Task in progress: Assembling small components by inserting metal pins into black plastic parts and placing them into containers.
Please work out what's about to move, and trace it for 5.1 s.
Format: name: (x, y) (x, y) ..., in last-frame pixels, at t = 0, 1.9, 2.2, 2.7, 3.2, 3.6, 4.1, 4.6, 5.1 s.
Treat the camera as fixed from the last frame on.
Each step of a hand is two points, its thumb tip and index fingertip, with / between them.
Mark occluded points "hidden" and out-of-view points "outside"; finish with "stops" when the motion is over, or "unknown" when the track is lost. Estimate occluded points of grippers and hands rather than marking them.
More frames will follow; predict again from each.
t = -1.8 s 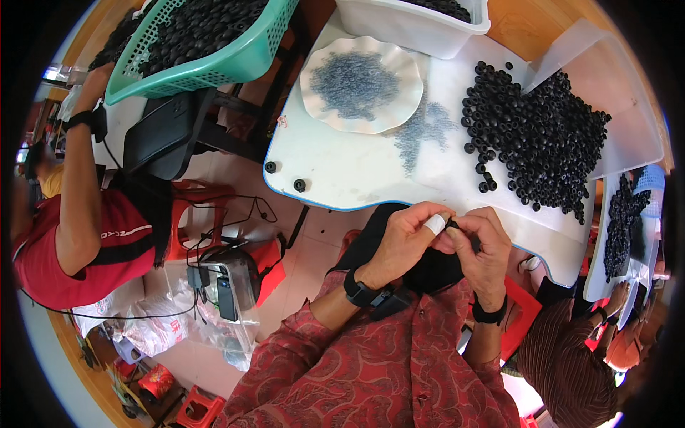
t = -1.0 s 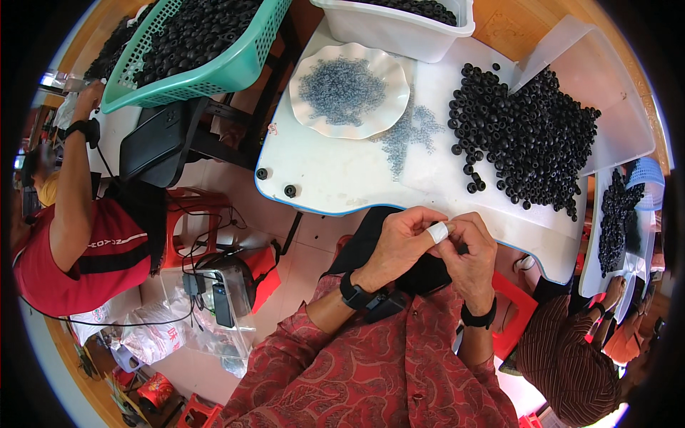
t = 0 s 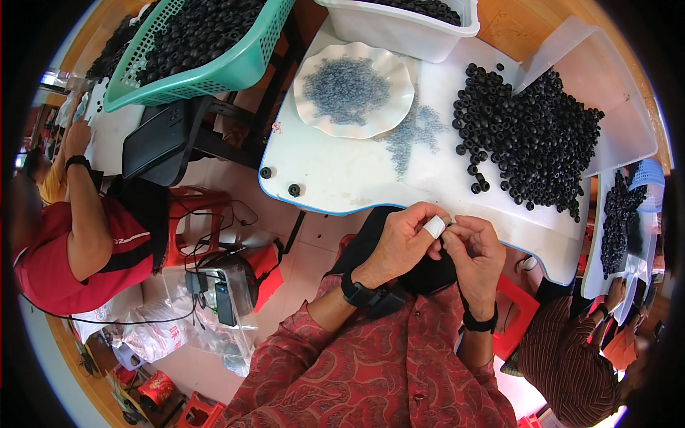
black plastic wheel-shaped part: hidden (454, 243) (459, 251) (462, 249) (465, 248) (464, 244) (457, 233) (447, 195) hidden
left hand: (441, 222)/(447, 219) (450, 244)/(458, 235) (453, 252)/(468, 242) (447, 239)/(458, 241) (454, 260)/(469, 234) (456, 256)/(470, 230) (448, 240)/(463, 224) (430, 200)/(443, 184) (417, 192)/(427, 178)
right hand: (450, 235)/(457, 220) (438, 248)/(450, 211) (435, 259)/(471, 213) (452, 262)/(461, 238) (473, 257)/(476, 245) (473, 252)/(476, 242) (466, 242)/(469, 236) (457, 202)/(456, 196) (511, 48)/(501, 46)

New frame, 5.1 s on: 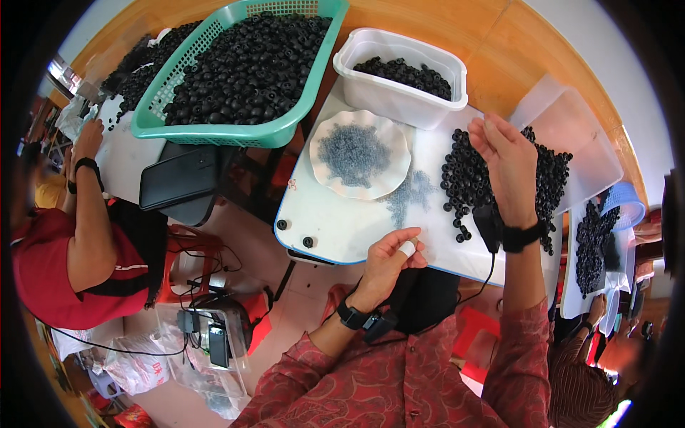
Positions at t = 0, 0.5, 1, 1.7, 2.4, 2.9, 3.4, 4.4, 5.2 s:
black plastic wheel-shaped part: (463, 229) (463, 229) (463, 229) (463, 229) (462, 229) (467, 236) (452, 255) (444, 258) (427, 252)
left hand: (411, 244)/(419, 232) (412, 246)/(419, 234) (414, 248)/(421, 237) (450, 260)/(458, 246) (439, 253)/(448, 247) (439, 252)/(448, 247) (442, 256)/(448, 247) (439, 258)/(449, 251) (421, 254)/(429, 244)
right hand: (492, 121)/(484, 118) (481, 237)/(481, 232) (514, 307)/(508, 312) (563, 405)/(560, 398) (463, 233)/(467, 231) (466, 241)/(473, 236) (451, 263)/(459, 253) (456, 264)/(467, 247) (438, 253)/(442, 241)

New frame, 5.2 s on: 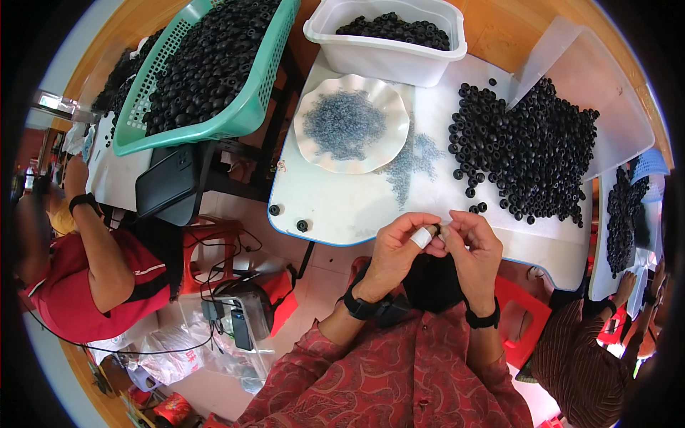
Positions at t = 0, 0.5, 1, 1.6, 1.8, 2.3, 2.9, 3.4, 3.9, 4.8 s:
black plastic wheel-shaped part: (437, 229) (421, 222) (419, 218) (427, 221) (431, 225) (441, 231) (447, 237) stops
tiny metal pin: hidden hidden (435, 192) (433, 220) (435, 223) hidden hidden hidden hidden hidden
left hand: (429, 231)/(438, 220) (412, 223)/(424, 208) (411, 219)/(422, 205) (418, 223)/(427, 209) (423, 227)/(431, 212) (433, 232)/(441, 218) (438, 238)/(447, 225) stops
right hand: (449, 230)/(453, 216) (441, 186)/(444, 178) (442, 195)/(444, 189) (440, 227)/(442, 219) (442, 231)/(442, 223) (451, 241)/(451, 229) (458, 246)/(458, 240) (490, 227)/(490, 218) (504, 205)/(507, 200) (500, 202)/(504, 196)

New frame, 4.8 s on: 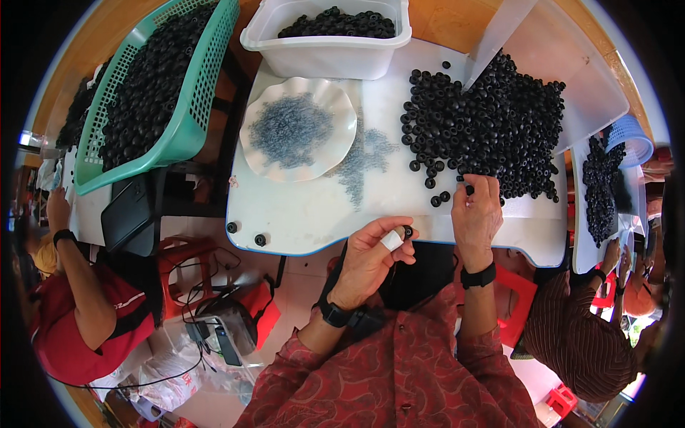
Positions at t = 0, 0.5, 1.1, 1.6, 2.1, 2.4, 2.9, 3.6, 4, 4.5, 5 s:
small black plastic plug: (469, 189) (455, 180) (456, 180) (439, 212) (457, 199) (450, 215) (437, 229) (424, 234) stops
right hand: (465, 188)/(468, 181) (459, 186)/(462, 175) (460, 186)/(461, 178) (445, 215)/(445, 208) (457, 206)/(459, 196) (454, 219)/(450, 203) (442, 234)/(435, 220) (424, 241)/(424, 226) stops

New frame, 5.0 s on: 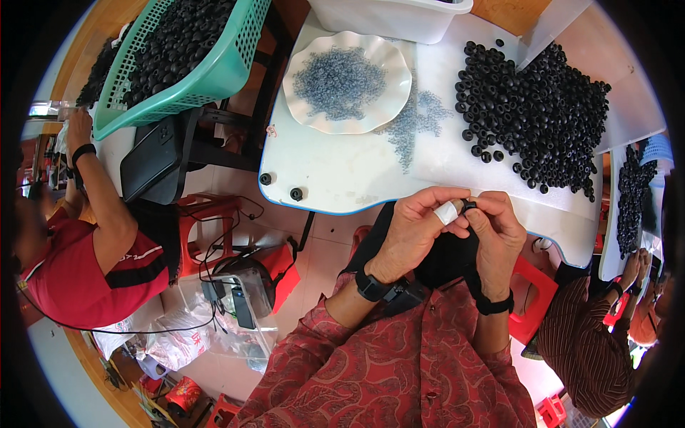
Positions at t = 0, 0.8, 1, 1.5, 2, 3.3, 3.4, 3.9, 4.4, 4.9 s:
left hand: (454, 205)/(465, 192) (450, 202)/(462, 191) (450, 201)/(462, 190) (450, 203)/(462, 190) (451, 204)/(462, 193) (450, 207)/(462, 196) (451, 208)/(463, 198) (458, 216)/(463, 206) (462, 219)/(466, 211) (463, 218)/(467, 211)
right hand: (469, 213)/(474, 204) (468, 212)/(471, 194) (469, 211)/(471, 196) (472, 210)/(473, 199) (476, 210)/(476, 202) (473, 214)/(477, 206) (473, 216)/(476, 209) (464, 224)/(470, 217) (466, 229)/(471, 221) (465, 230)/(471, 222)

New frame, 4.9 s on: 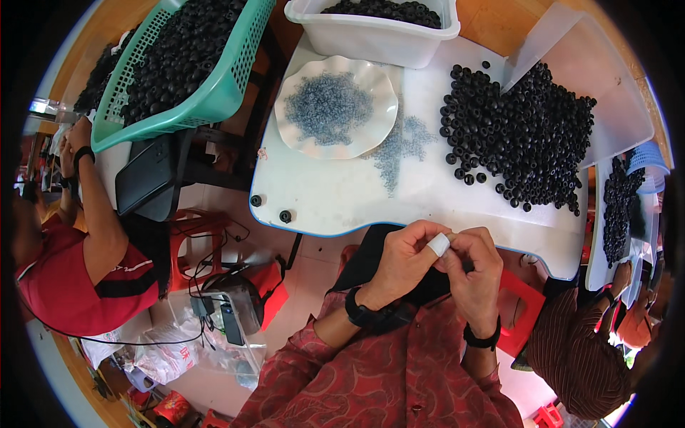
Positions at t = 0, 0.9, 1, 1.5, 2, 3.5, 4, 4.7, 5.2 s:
black plastic wheel-shaped part: hidden (434, 231) (432, 229) (434, 234) (434, 230) (435, 211) (456, 53) hidden hidden
left hand: (446, 238)/(450, 231) (425, 221)/(442, 220) (420, 217)/(438, 219) (422, 239)/(434, 231) (426, 232)/(439, 219) (422, 218)/(434, 200) (415, 205)/(425, 192) (411, 204)/(421, 192) (406, 203)/(415, 191)
right hand: (448, 250)/(454, 242) (446, 248)/(452, 235) (439, 248)/(451, 231) (406, 249)/(439, 211) (419, 238)/(436, 209) (444, 217)/(444, 208) (473, 58)/(459, 62) (532, 203)/(529, 198) (498, 183)/(499, 172)

